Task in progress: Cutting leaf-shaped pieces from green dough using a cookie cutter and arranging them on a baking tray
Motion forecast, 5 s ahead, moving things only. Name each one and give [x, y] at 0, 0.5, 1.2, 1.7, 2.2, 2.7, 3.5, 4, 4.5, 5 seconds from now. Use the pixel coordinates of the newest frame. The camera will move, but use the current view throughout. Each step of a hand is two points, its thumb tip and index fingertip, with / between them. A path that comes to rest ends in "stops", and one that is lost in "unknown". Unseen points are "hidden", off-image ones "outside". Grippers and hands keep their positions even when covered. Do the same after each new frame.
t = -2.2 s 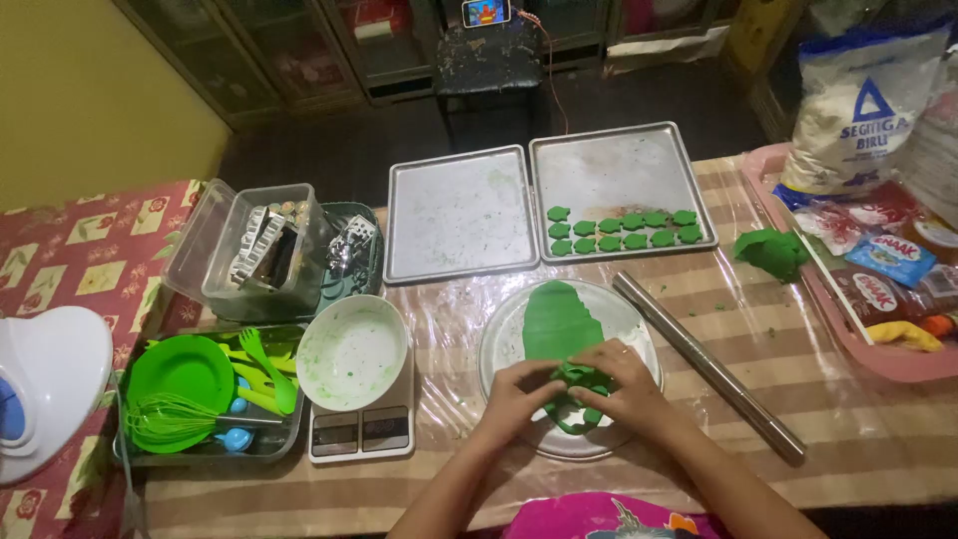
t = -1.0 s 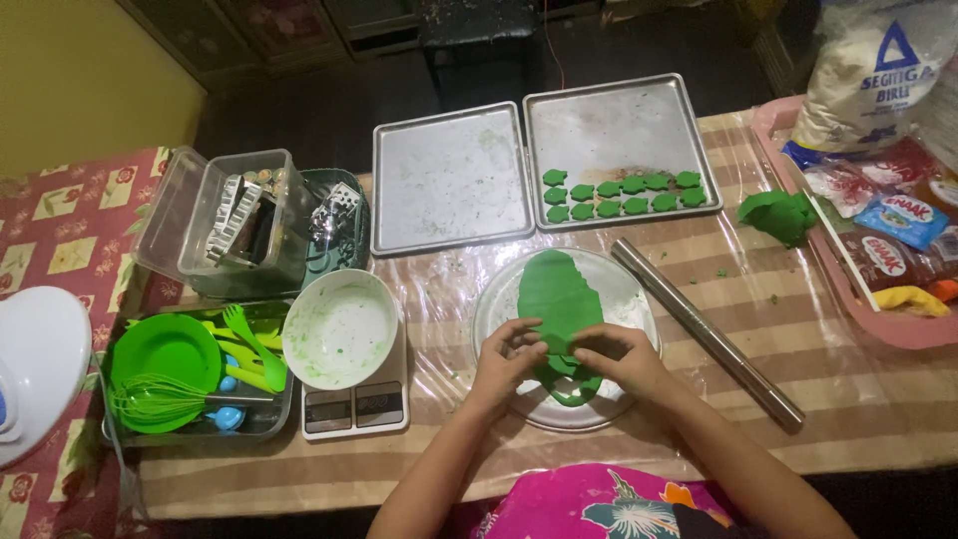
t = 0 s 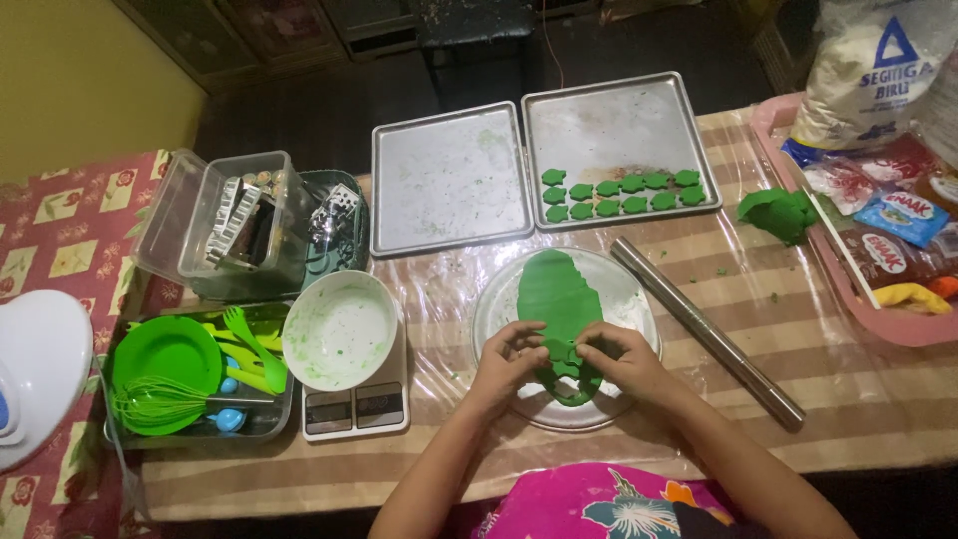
left hand: [545, 351]/[540, 325] [549, 351]/[543, 326] [548, 353]/[546, 328] [549, 352]/[546, 327] [547, 352]/[542, 324] [549, 355]/[546, 331] [560, 369]/[563, 345] [549, 356]/[545, 329] [548, 356]/[542, 326] [555, 365]/[551, 333]

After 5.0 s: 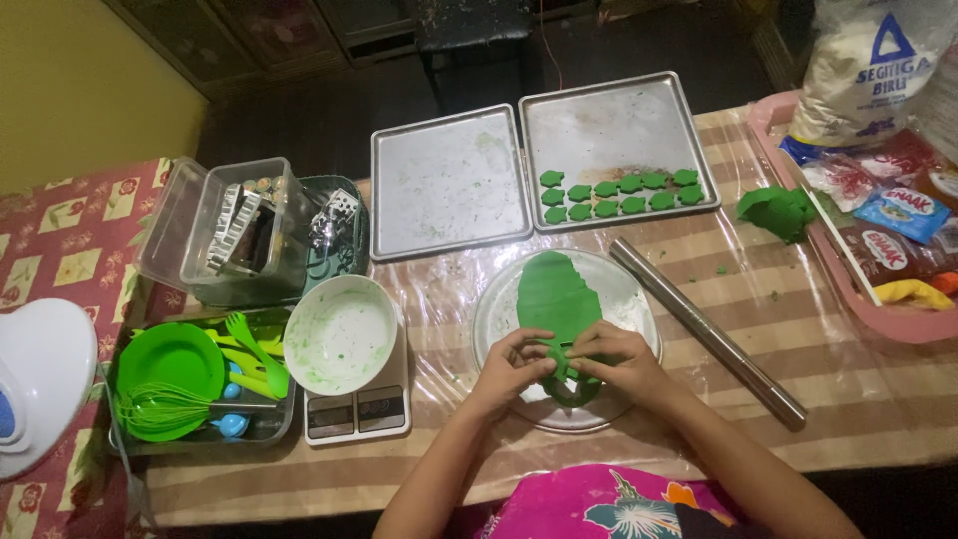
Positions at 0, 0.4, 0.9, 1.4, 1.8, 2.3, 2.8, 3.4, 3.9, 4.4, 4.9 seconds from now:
left hand: [554, 366]/[550, 333] [562, 377]/[560, 344] [550, 355]/[543, 334] [557, 357]/[550, 339] [558, 360]/[554, 345] [556, 360]/[545, 332] [563, 365]/[553, 335] [560, 362]/[551, 333] [564, 370]/[553, 331] [565, 374]/[558, 343] [501, 337]/[511, 303]
right hand: [571, 366]/[569, 360] [572, 371]/[569, 354] [571, 363]/[567, 347] [566, 357]/[563, 344] [565, 361]/[565, 345] [569, 360]/[568, 343] [570, 362]/[563, 330] [571, 361]/[564, 332] [569, 367]/[566, 338] stops

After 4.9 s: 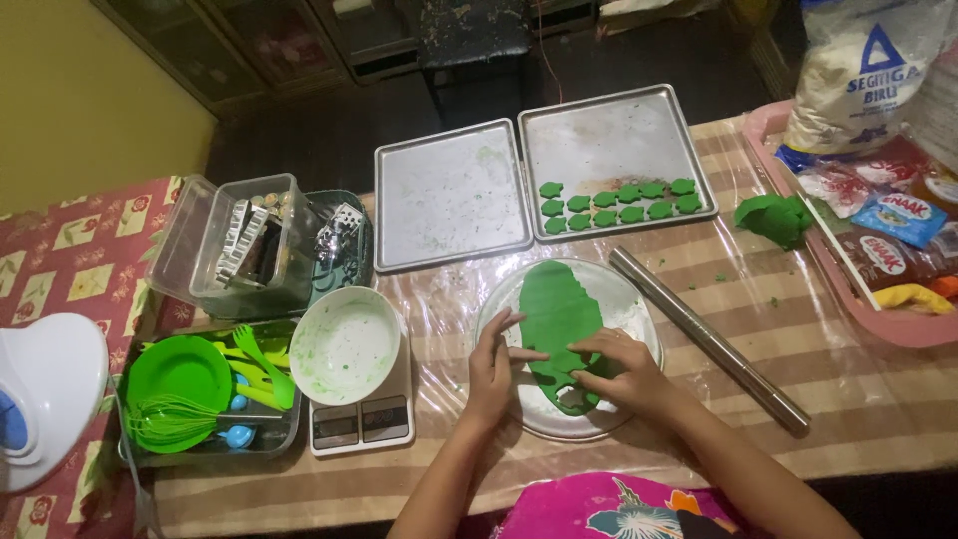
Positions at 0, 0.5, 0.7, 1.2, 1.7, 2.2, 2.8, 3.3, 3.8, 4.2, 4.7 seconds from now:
leaf-shaped cookie cutter: [569, 371] [572, 364] [572, 364] [572, 364] [572, 364] [572, 364] [573, 359] [565, 370] [554, 375] stops
green leaf-shaped dough piece: [566, 362] [575, 348] [574, 263] [570, 174] [570, 185] stops
left hand: [503, 344]/[512, 310] [521, 351]/[529, 325] [530, 355]/[536, 330] [540, 364]/[546, 347] [542, 369]/[550, 355] [545, 364]/[548, 346] [534, 361]/[545, 342] [524, 354]/[529, 343] [533, 364]/[533, 355] [544, 386]/[536, 367] [547, 386]/[538, 370]
right hand: [572, 374]/[571, 347] [578, 365]/[572, 337] [577, 276]/[571, 248] [570, 180]/[573, 168] [575, 188]/[574, 179] [574, 189]/[576, 174] [573, 379]/[562, 336] [559, 378]/[549, 356] [556, 381]/[543, 364] stops

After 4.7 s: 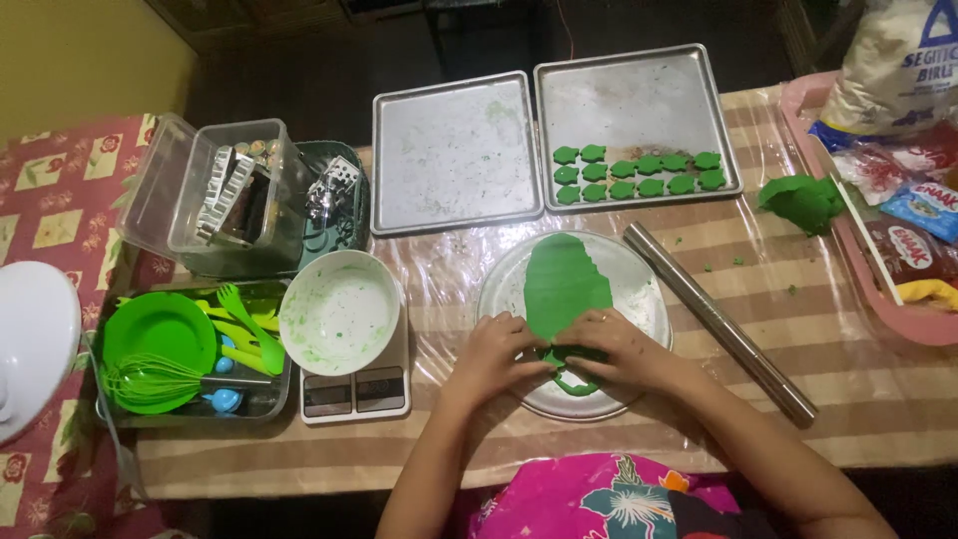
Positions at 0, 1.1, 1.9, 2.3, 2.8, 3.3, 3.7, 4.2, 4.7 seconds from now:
left hand: [554, 367]/[544, 349] [555, 370]/[546, 352] [554, 371]/[550, 353] [555, 371]/[551, 353] [558, 371]/[551, 352] [551, 368]/[542, 325] stops
right hand: [566, 360]/[553, 343] [558, 362]/[561, 352] [566, 358]/[567, 345] [568, 358]/[572, 345] [567, 357]/[572, 347] [552, 369]/[548, 353] [550, 364]/[546, 355] [546, 366]/[552, 354] [558, 357]/[558, 347]

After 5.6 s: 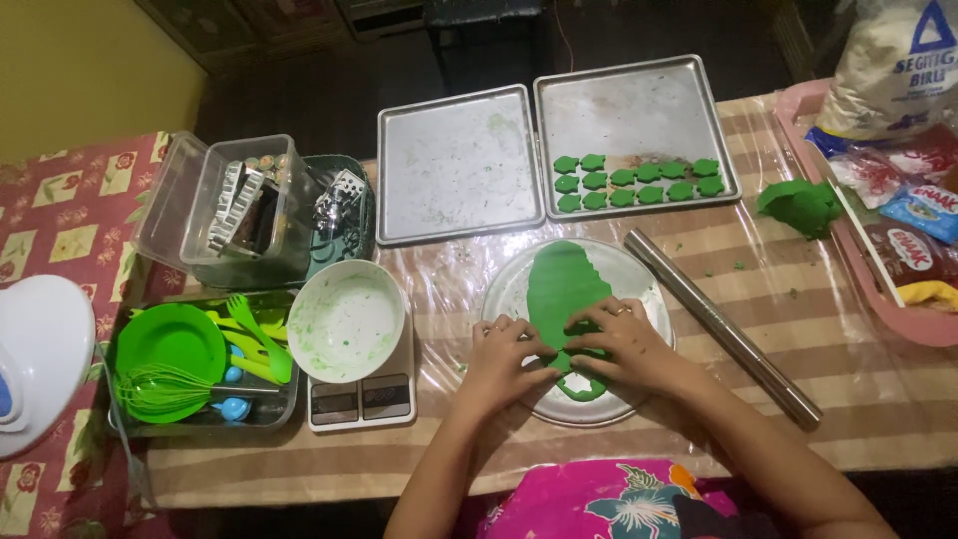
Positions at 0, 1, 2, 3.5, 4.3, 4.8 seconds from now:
leaf-shaped cookie cutter: [557, 358] [559, 359] [555, 348] [552, 339] stops
left hand: [558, 373]/[550, 359] [561, 375]/[552, 356] [555, 358]/[541, 332] [529, 332]/[533, 319] stops

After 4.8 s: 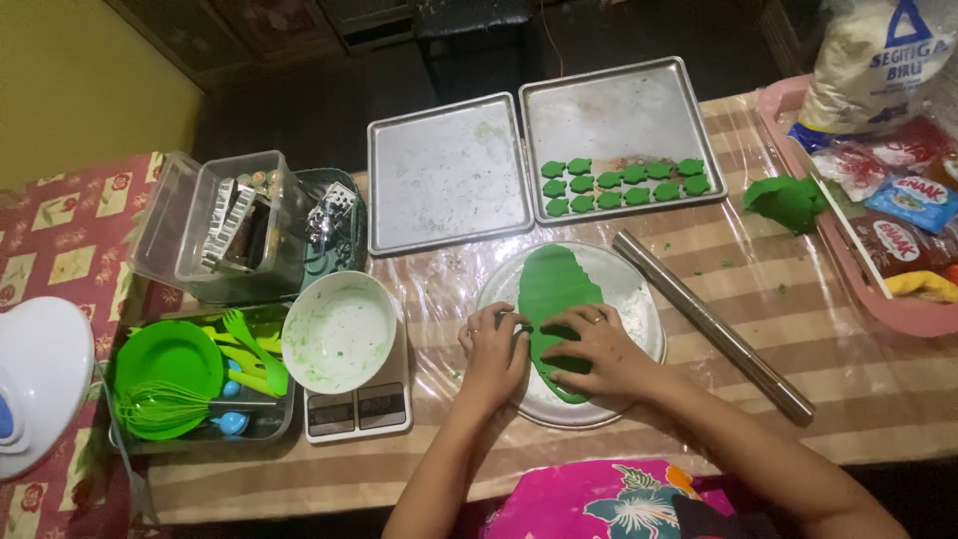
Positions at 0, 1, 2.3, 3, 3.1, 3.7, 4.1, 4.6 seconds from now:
left hand: [525, 338]/[527, 326] [529, 340]/[532, 334] [561, 360]/[551, 334] [560, 360]/[549, 321] [559, 360]/[551, 321] [557, 365]/[558, 325] [561, 356]/[561, 324] [562, 358]/[554, 312]
right hand: [547, 375]/[542, 357] [552, 368]/[549, 362] [555, 362]/[547, 349] [551, 362]/[548, 342] [551, 364]/[550, 344] [549, 369]/[546, 350] [557, 370]/[552, 339] [556, 365]/[549, 330]

